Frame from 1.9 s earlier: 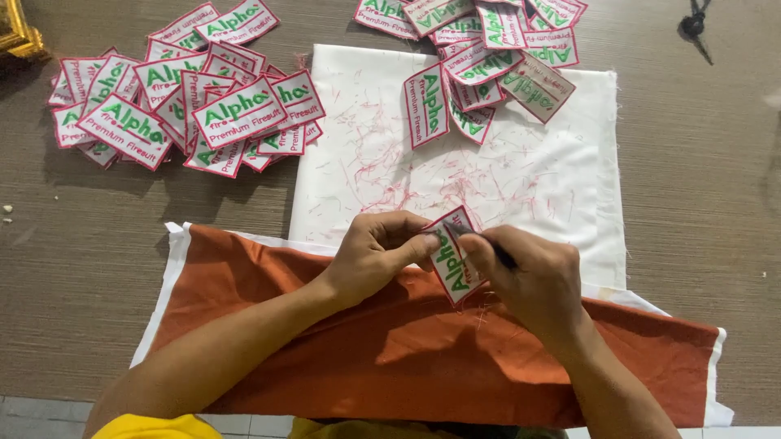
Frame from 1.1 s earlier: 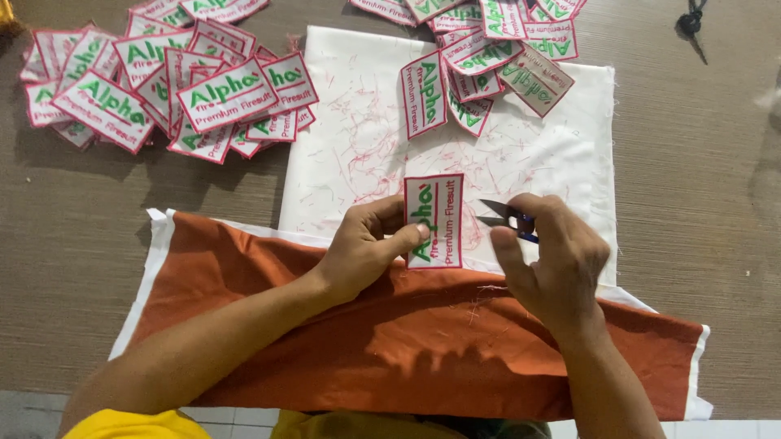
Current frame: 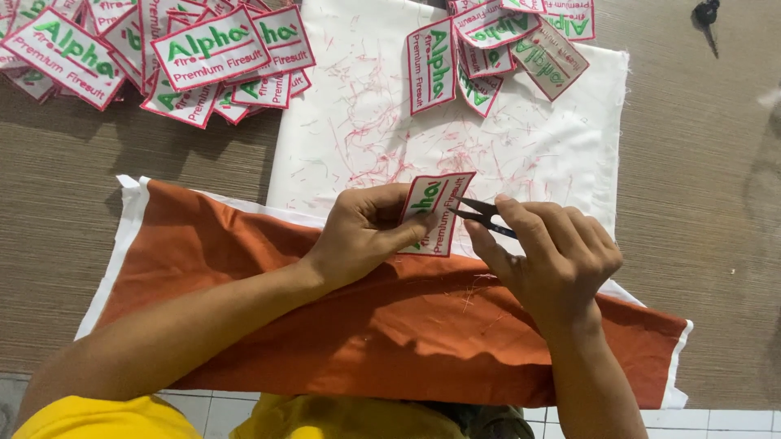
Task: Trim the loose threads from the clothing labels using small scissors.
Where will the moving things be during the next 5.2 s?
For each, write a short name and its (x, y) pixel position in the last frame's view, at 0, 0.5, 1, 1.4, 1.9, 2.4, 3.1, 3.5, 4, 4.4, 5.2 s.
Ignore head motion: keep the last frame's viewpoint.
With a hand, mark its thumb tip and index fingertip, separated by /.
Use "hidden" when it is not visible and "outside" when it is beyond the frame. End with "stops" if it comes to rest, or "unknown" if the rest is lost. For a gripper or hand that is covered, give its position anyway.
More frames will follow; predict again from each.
red-bordered embroidered label: (436, 215) (438, 211) (435, 211) (437, 197) (431, 198) (435, 206) (430, 199) (429, 206) (432, 199) (442, 211) (450, 229)
dark blue thread snips: (488, 216) (501, 227) (492, 229) (500, 226) (487, 210) (499, 211) (475, 232) (470, 231) (521, 216) (548, 201) (516, 219)
left hand: (433, 224)/(442, 199) (437, 228)/(445, 184) (442, 219)/(450, 185) (431, 203)/(440, 192) (435, 215)/(433, 200) (435, 225)/(438, 206) (428, 209)/(427, 177) (432, 213)/(430, 178) (426, 208)/(419, 184) (438, 218)/(429, 193) (443, 226)/(449, 212)
right hand: (467, 217)/(498, 199) (477, 222)/(491, 213) (469, 228)/(486, 218) (467, 214)/(471, 215) (464, 211)/(502, 208) (467, 213)/(499, 202) (452, 231)/(486, 223) (444, 230)/(481, 222) (478, 234)/(510, 203) (522, 179)/(508, 179) (479, 203)/(477, 199)

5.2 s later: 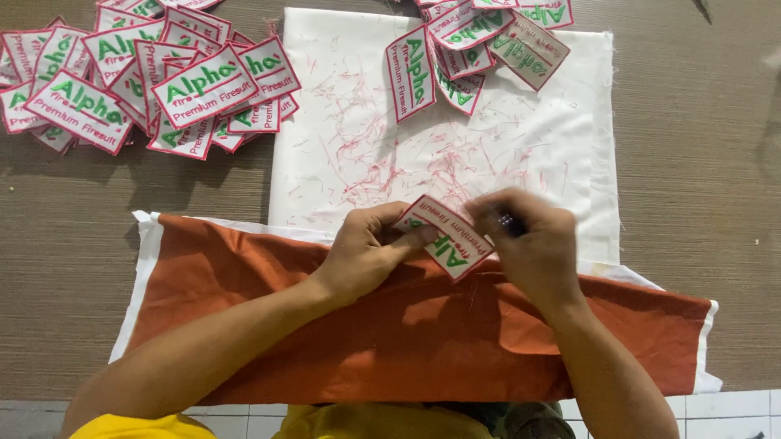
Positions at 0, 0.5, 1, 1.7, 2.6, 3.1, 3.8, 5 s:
red-bordered embroidered label: (444, 238) (434, 216) (414, 192) (420, 192) (416, 172) (412, 176) (425, 180) (463, 232)
dark blue thread snips: (508, 222) (539, 196) (570, 180) (561, 186) (497, 221) (495, 227) (486, 230) (515, 213)
left hand: (437, 236)/(441, 222) (428, 215)/(428, 204) (408, 198)/(407, 185) (413, 199)/(411, 186) (428, 213)/(431, 211) (425, 217)/(432, 217) (428, 222)/(436, 222) (429, 215)/(436, 207)
right hand: (470, 210)/(467, 206) (512, 183)/(504, 210) (525, 176)/(527, 171) (533, 179)/(510, 194) (474, 223)/(499, 203) (469, 223)/(486, 214) (465, 227)/(483, 215) (510, 214)/(506, 213)

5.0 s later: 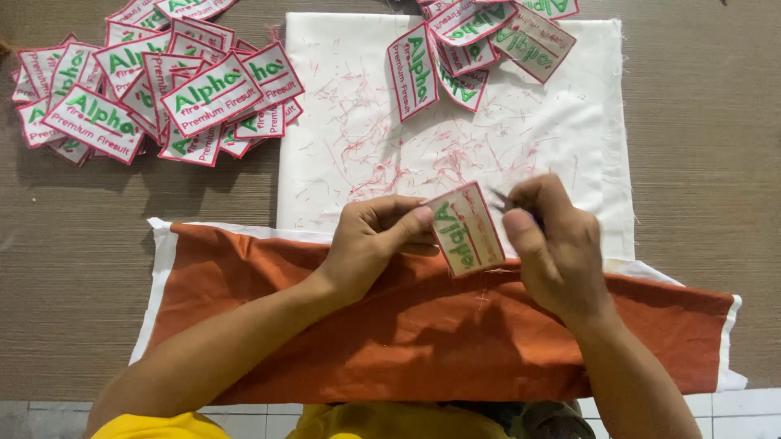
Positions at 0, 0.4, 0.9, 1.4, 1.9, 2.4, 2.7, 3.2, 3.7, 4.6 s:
red-bordered embroidered label: (466, 229) (467, 241) (472, 252) (434, 199) (439, 211) (424, 199) (426, 212) (427, 210) (422, 205) (408, 202)
dark blue thread snips: (519, 209) (498, 227) (566, 188) (494, 212) (536, 190) (548, 193) (514, 192) (502, 192) (528, 193) (490, 220)
left hand: (431, 213)/(439, 204) (436, 216)/(447, 207) (444, 228)/(453, 219) (438, 215)/(429, 191) (441, 220)/(429, 205) (428, 208)/(415, 194) (434, 219)/(419, 206) (428, 222)/(409, 216) (423, 216)/(404, 213) (418, 212)/(413, 174)
right hand: (513, 210)/(511, 208) (474, 221)/(503, 218) (533, 175)/(520, 183) (459, 223)/(459, 225) (507, 187)/(498, 189) (513, 185)/(504, 198) (478, 199)/(476, 205) (485, 198)/(475, 203) (505, 197)/(490, 202) (468, 221)/(493, 205)

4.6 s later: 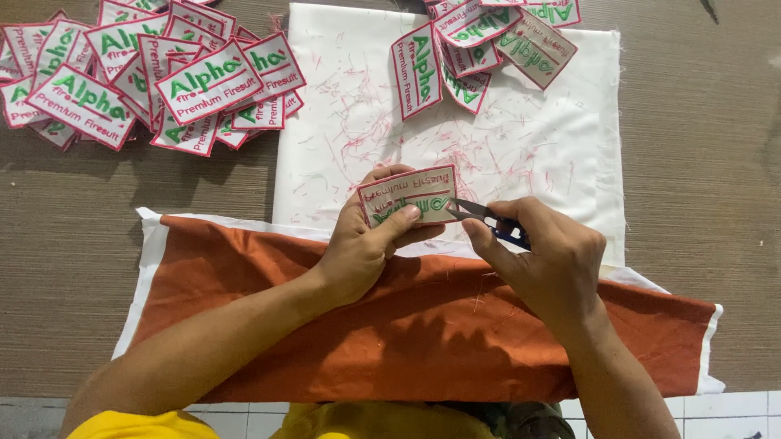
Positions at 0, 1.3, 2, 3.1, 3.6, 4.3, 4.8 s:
red-bordered embroidered label: (409, 200) (422, 216) (445, 211) (467, 185) (457, 188) (435, 200) (434, 212)
dark blue thread snips: (491, 219) (532, 178) (549, 199) (567, 190) (555, 196) (465, 298) (495, 241)
left hand: (419, 210)/(414, 172) (427, 223)/(431, 188) (405, 216)/(433, 219) (354, 154)/(385, 174) (402, 173)/(411, 178) (408, 178)/(433, 186) (418, 203)/(431, 186)
right hand: (469, 221)/(493, 205) (538, 188)/(537, 177) (487, 206)/(489, 200) (520, 192)/(532, 177) (508, 194)/(520, 177) (459, 279)/(446, 235) (453, 253)/(495, 213)

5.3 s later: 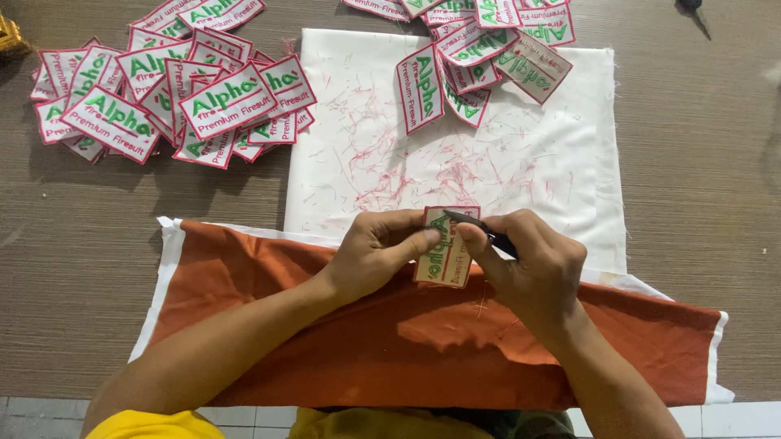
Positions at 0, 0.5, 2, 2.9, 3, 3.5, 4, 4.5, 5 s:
red-bordered embroidered label: (447, 246) (478, 200) (467, 200) (463, 201) (468, 203) (467, 218) (447, 243) (426, 251) (424, 252)
dark blue thread snips: (488, 233) (529, 238) (462, 219) (470, 217) (470, 219) (510, 233) (497, 217) (479, 223) (483, 232)
left hand: (442, 233)/(450, 219) (381, 178)/(419, 180) (419, 214)/(428, 201) (422, 222)/(435, 203) (423, 223)/(435, 204) (424, 224)/(436, 210) (423, 216)/(428, 192) (417, 219)/(424, 180) (421, 225)/(430, 182)
right hand: (461, 227)/(487, 224) (497, 217)/(510, 238) (452, 219)/(472, 206) (458, 216)/(480, 210) (454, 218)/(477, 207) (471, 217)/(488, 209) (494, 226)/(492, 205) (463, 227)/(489, 213) (463, 235)/(482, 221)

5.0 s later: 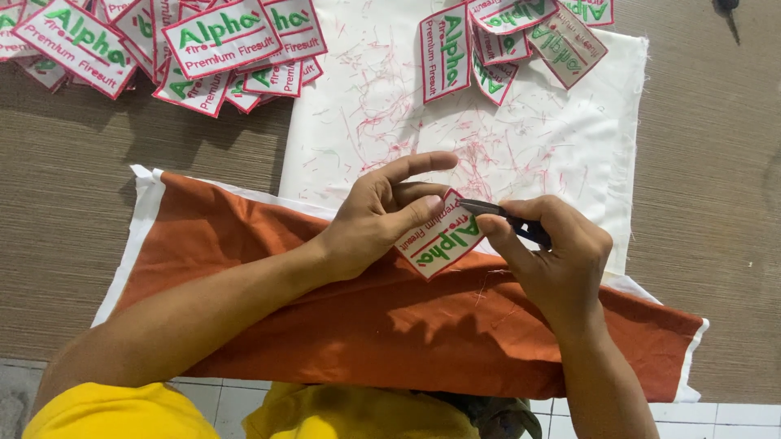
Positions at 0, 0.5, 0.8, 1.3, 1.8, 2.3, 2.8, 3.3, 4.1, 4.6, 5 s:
red-bordered embroidered label: (441, 234) (448, 244) (453, 249) (443, 242) (442, 246) (444, 245) (455, 243) (461, 241) (457, 216) (454, 205) (454, 204)
dark blue thread snips: (506, 219) (541, 211) (529, 232) (508, 227) (503, 225) (517, 228) (551, 215) (534, 222) (541, 200) (491, 210) (490, 209)
left hand: (442, 204)/(455, 159) (446, 211)/(453, 165) (453, 222)/(460, 175) (441, 208)/(446, 166) (444, 212)/(453, 169) (444, 212)/(451, 166) (448, 215)/(454, 173) (418, 161)/(444, 155) (447, 204)/(453, 186) (436, 202)/(441, 176) (439, 203)/(444, 175)
right hand: (486, 220)/(506, 207) (501, 222)/(530, 191) (495, 205)/(491, 210) (483, 224)/(515, 217) (475, 226)/(510, 218) (491, 218)/(517, 219) (526, 191)/(507, 190) (490, 217)/(482, 222) (556, 209)/(539, 187) (474, 208)/(506, 203) (473, 207)/(507, 203)

